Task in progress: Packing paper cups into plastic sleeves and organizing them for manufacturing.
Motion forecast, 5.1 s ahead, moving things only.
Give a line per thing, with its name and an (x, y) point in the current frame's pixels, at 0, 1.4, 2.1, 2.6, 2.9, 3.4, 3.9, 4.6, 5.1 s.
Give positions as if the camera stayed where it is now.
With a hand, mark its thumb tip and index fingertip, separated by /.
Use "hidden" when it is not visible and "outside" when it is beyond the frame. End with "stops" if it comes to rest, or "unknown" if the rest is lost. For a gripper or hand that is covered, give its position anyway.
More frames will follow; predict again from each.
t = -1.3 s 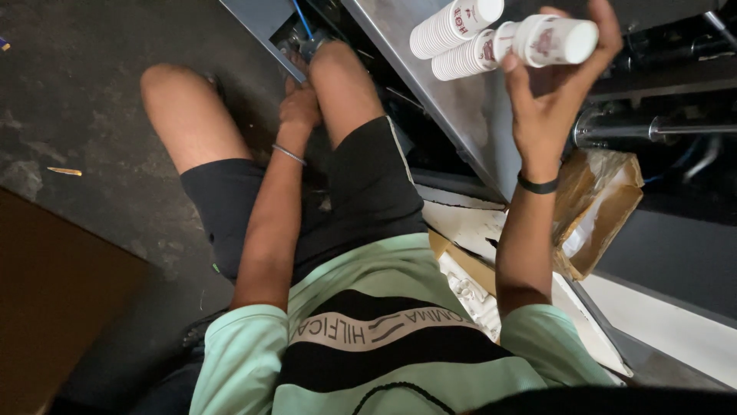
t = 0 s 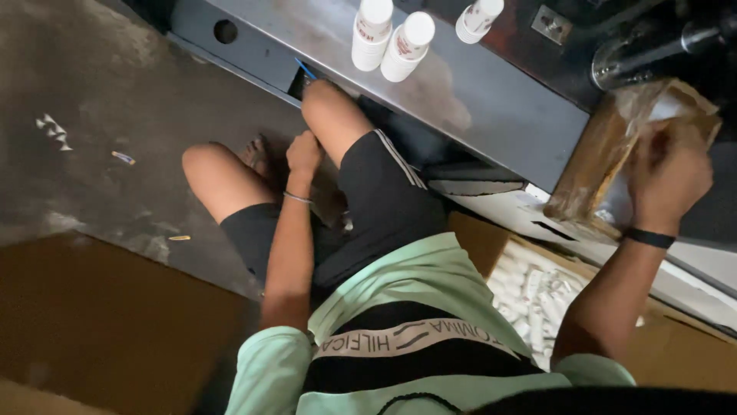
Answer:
tall stack of white paper cups: (408, 46) (408, 46) (408, 46) (387, 116) (409, 130) (372, 161) (347, 192) (360, 185) hidden
clear plastic sleeve: hidden (339, 157) (381, 27) (402, 104) (412, 128) (367, 147) (340, 188) (361, 190) hidden
left hand: (318, 139)/(314, 141) (333, 160)/(328, 160) (376, 96)/(381, 78) (363, 154)/(358, 122) (371, 169)/(363, 151) (387, 178)/(362, 142) (345, 165)/(338, 129) (334, 174)/(346, 171) (432, 211)/(430, 188)
right hand: (649, 147)/(655, 146) (361, 169)/(368, 167) (410, 43)/(405, 26) (373, 165)/(380, 153) (333, 211)/(339, 196) (363, 157)/(374, 128) (351, 162)/(349, 155) (638, 112)/(642, 105) (618, 142)/(628, 147)

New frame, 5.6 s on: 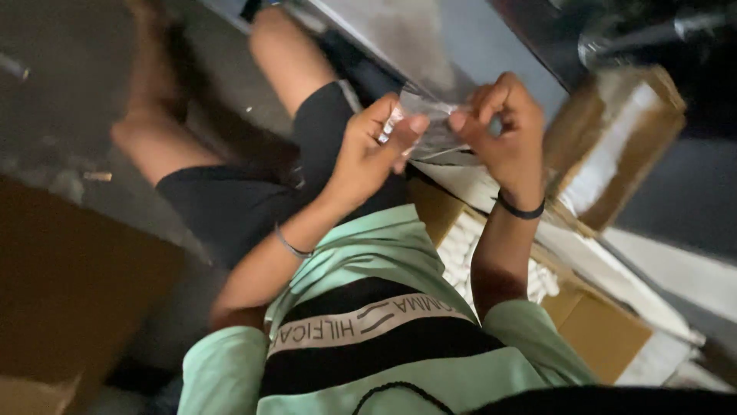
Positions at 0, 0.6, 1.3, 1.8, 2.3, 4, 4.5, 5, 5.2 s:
clear plastic sleeve: (431, 121) (372, 82) (331, 87) (297, 133) (281, 128) (279, 124) (278, 116) (275, 119) (275, 122)
left hand: (417, 127)/(414, 131) (342, 126)/(335, 112) (334, 105)/(321, 96) (303, 146)/(297, 129) (293, 136)/(284, 126) (285, 129)/(276, 121) (287, 123)/(276, 109) (287, 131)/(277, 121) (287, 134)/(277, 124)
right hand: (451, 118)/(480, 121) (365, 140)/(371, 136) outside unknown

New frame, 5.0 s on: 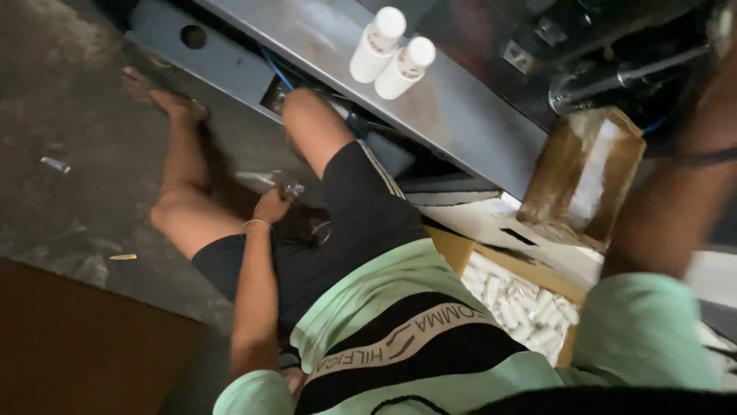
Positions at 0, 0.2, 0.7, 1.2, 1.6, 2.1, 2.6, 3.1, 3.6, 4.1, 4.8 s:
clear plastic sleeve: (282, 186) (283, 189) (275, 190) (278, 191) (278, 192) (278, 192) (278, 192) (275, 189) (263, 174) (266, 177) (251, 183)
white printed paper cup: hidden (501, 27) (436, 78) (456, 84) (441, 82) (443, 87) (446, 77) hidden hidden hidden hidden
short stack of white paper cups: hidden hidden hidden hidden hidden hidden hidden hidden hidden (376, 47) (398, 71)
left hand: (293, 196)/(284, 187) (294, 198)/(284, 190) (289, 202)/(280, 191) (288, 201)/(281, 192) (291, 202)/(279, 189) (292, 200)/(281, 196) (292, 202)/(282, 189) (288, 202)/(278, 192) (270, 180)/(263, 182) (275, 184)/(265, 182) (262, 189)/(250, 185)
right hand: (587, 31)/outside (481, 47)/(515, 13) (420, 87)/(443, 45) (443, 95)/(448, 62) (435, 100)/(437, 62) (441, 100)/(445, 70) (430, 91)/(456, 36) (375, 89)/(419, 11) (366, 88)/(394, 52) (368, 64)/(395, 19) (392, 79)/(408, 58)

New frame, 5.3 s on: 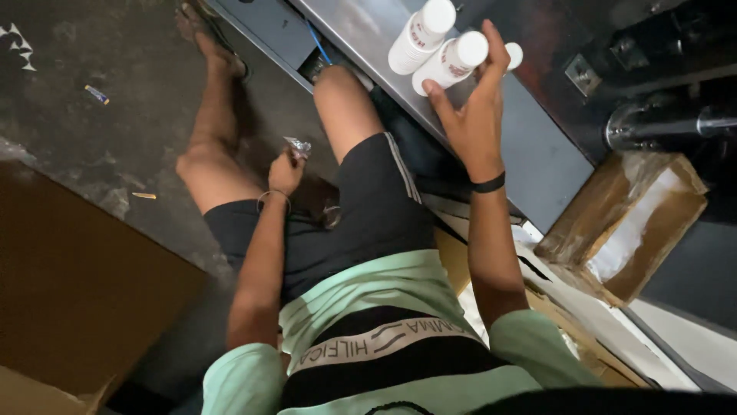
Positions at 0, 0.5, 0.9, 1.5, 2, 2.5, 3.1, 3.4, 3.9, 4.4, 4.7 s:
clear plastic sleeve: (297, 146) (301, 149) (302, 150) (302, 149) (286, 134) (465, 45) (484, 31) (474, 28) (455, 92) (445, 181) (411, 196)
tall stack of white paper cups: (449, 63) (515, 68) (465, 91) (478, 86) (456, 64) (455, 65) (455, 65) (455, 65) (442, 102) (447, 183) (408, 205)
left hand: (303, 156)/(295, 150) (306, 160)/(297, 152) (308, 160)/(300, 152) (310, 160)/(299, 153) (302, 144)/(297, 142) (432, 107)/(445, 88) (441, 108)/(448, 83) (438, 107)/(458, 79) (396, 152)/(411, 130) (398, 186)/(391, 172) (411, 202)/(411, 164)
right hand: (435, 83)/(492, 35) (467, 94)/(541, 46) (437, 109)/(472, 77) (447, 98)/(488, 62) (427, 86)/(477, 43) (479, 69)/(480, 65) (484, 68)/(490, 61) (496, 62)/(501, 56) (438, 145)/(445, 136) (369, 222)/(367, 212) (431, 165)/(437, 157)

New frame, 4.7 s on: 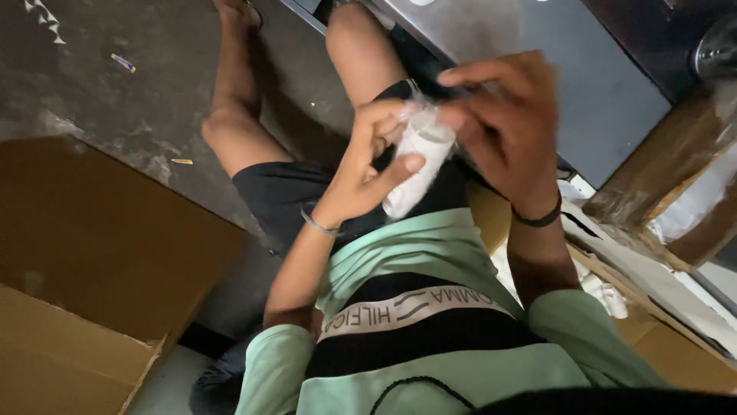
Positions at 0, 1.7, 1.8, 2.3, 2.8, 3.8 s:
left hand: (420, 163)/(418, 118) (349, 106)/(349, 110) (350, 109)/(349, 113) (345, 107)/(340, 114) (346, 111)/(340, 116) outside

